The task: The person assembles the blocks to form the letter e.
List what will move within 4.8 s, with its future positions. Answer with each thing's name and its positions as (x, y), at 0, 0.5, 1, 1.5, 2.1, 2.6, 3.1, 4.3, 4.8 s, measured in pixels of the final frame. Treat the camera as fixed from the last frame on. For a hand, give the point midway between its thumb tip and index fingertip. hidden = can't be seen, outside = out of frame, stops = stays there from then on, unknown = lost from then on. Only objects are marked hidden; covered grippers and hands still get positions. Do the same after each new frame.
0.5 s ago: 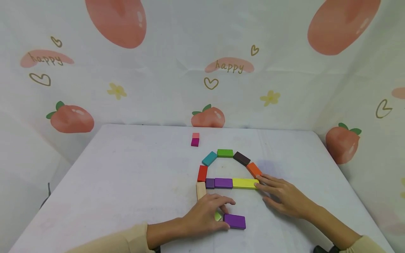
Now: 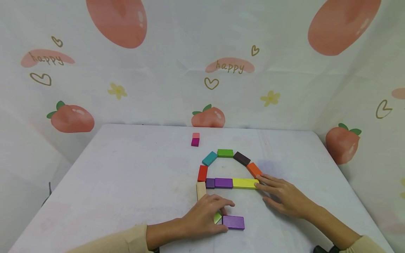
magenta square block: (195, 142) (195, 142) (195, 142) (195, 142) (195, 142) (195, 142) (195, 142) (196, 149) (225, 173)
left hand: (231, 219) (229, 220) (229, 222) (228, 208) (198, 143) (190, 138) (191, 141) (193, 146) (221, 171)

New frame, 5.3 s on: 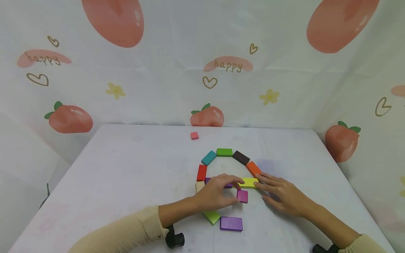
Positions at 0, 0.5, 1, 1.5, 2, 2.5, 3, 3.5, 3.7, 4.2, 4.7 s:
magenta square block: (242, 196) (251, 218) (251, 224) stops
left hand: (241, 193) (251, 216) (252, 223) (254, 218) (252, 219) (238, 178) (200, 135) (191, 131) stops

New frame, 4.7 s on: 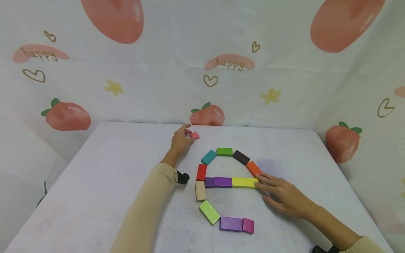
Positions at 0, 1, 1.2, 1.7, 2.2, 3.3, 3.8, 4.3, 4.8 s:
pink square block: (195, 136) (210, 141) (221, 148) (246, 177) (260, 210) (262, 230) stops
left hand: (190, 132) (206, 136) (219, 144) (245, 172) (261, 205) (263, 228) (262, 227) (262, 228) (257, 219)

